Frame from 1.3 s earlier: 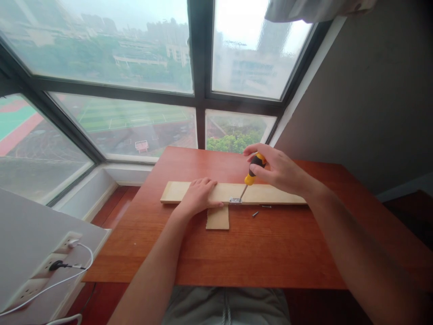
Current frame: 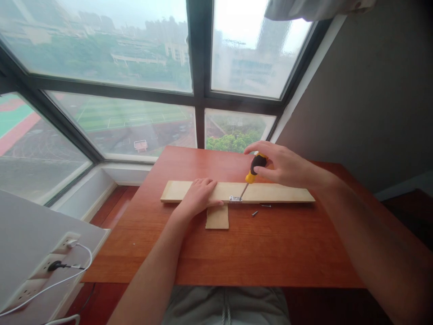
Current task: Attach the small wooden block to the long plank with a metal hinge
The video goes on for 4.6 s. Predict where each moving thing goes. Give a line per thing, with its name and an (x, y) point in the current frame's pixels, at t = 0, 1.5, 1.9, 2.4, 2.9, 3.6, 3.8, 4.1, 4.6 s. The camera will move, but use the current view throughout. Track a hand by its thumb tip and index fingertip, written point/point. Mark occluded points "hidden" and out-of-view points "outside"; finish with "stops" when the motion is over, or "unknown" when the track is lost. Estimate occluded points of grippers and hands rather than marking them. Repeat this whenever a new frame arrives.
yellow and black screwdriver: (252, 173) (252, 173) (252, 173) (253, 171) (251, 168) (249, 168) (249, 169) (251, 164) (246, 166)
right hand: (253, 165)/(246, 157) (257, 165)/(247, 155) (250, 165)/(246, 155) (248, 158)/(255, 153) (247, 156)/(255, 151) (246, 160)/(246, 149) (245, 159)/(248, 149) (251, 153)/(251, 143) (246, 155)/(247, 144)

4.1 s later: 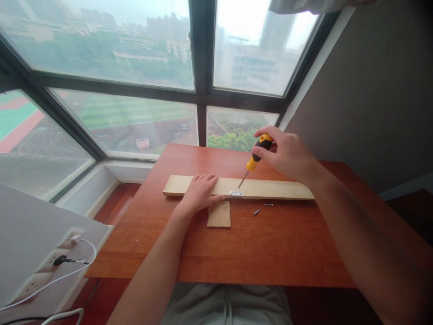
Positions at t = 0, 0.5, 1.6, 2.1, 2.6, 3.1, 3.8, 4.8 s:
yellow and black screwdriver: (254, 162) (249, 164) (246, 165) stops
right hand: (253, 151)/(254, 141) (249, 153)/(249, 142) (242, 155)/(251, 145) (244, 151)/(243, 146) (242, 154)/(241, 141) (248, 152)/(244, 139) (243, 155)/(246, 139) (244, 156)/(244, 138)

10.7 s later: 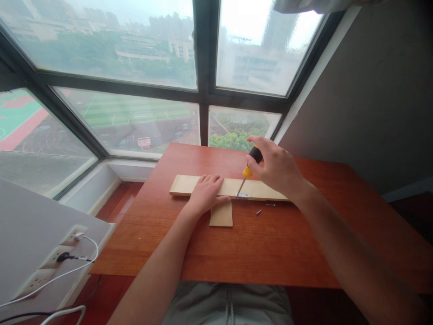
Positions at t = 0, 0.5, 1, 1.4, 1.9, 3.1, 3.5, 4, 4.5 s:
right hand: (250, 158)/(247, 142) (251, 157)/(244, 140) (251, 158)/(242, 140) (251, 156)/(244, 140) (241, 154)/(249, 146) (246, 153)/(250, 147) (248, 159)/(243, 143) stops

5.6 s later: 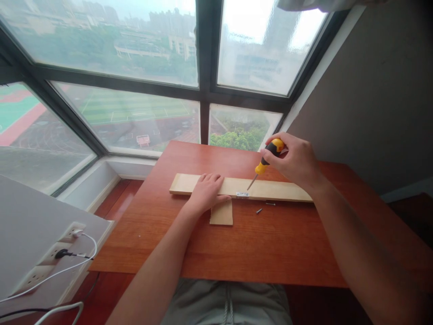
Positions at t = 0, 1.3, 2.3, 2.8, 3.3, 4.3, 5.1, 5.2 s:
right hand: (263, 152)/(266, 148) (263, 158)/(262, 148) (265, 156)/(265, 148) (266, 156)/(266, 148) (267, 155)/(267, 148) (263, 160)/(259, 145) (269, 146)/(270, 134) (269, 151)/(272, 144)

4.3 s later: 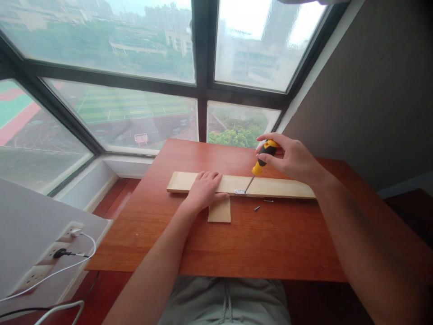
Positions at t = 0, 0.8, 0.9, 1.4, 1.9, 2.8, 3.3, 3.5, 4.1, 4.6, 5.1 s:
yellow and black screwdriver: (260, 165) (265, 156) (267, 166) (267, 179) (273, 184) (270, 196) (270, 196) (268, 189) (255, 189) stops
small wooden block: (219, 209) (219, 209) (219, 209) (219, 209) (219, 209) (218, 208) (221, 210) (227, 210) stops
thin metal hinge pin: (269, 200) (269, 200) (269, 200) (269, 200) (267, 201) (264, 201) (262, 201) (256, 193) (246, 192) stops
left hand: (228, 195)/(223, 179) (228, 194)/(223, 179) (228, 194)/(223, 179) (227, 191)/(222, 175) (223, 202)/(225, 192) (216, 213)/(210, 197) (219, 216)/(214, 199) (225, 218)/(219, 200) (220, 208)/(219, 193) (221, 208)/(217, 204) (222, 208)/(217, 210)
right hand: (260, 157)/(257, 142) (267, 143)/(267, 131) (266, 148)/(269, 140) (282, 168)/(281, 176) (273, 195)/(268, 190) (268, 202)/(268, 204) (265, 201)/(265, 203) (261, 195)/(261, 197) (251, 193)/(255, 198) stops

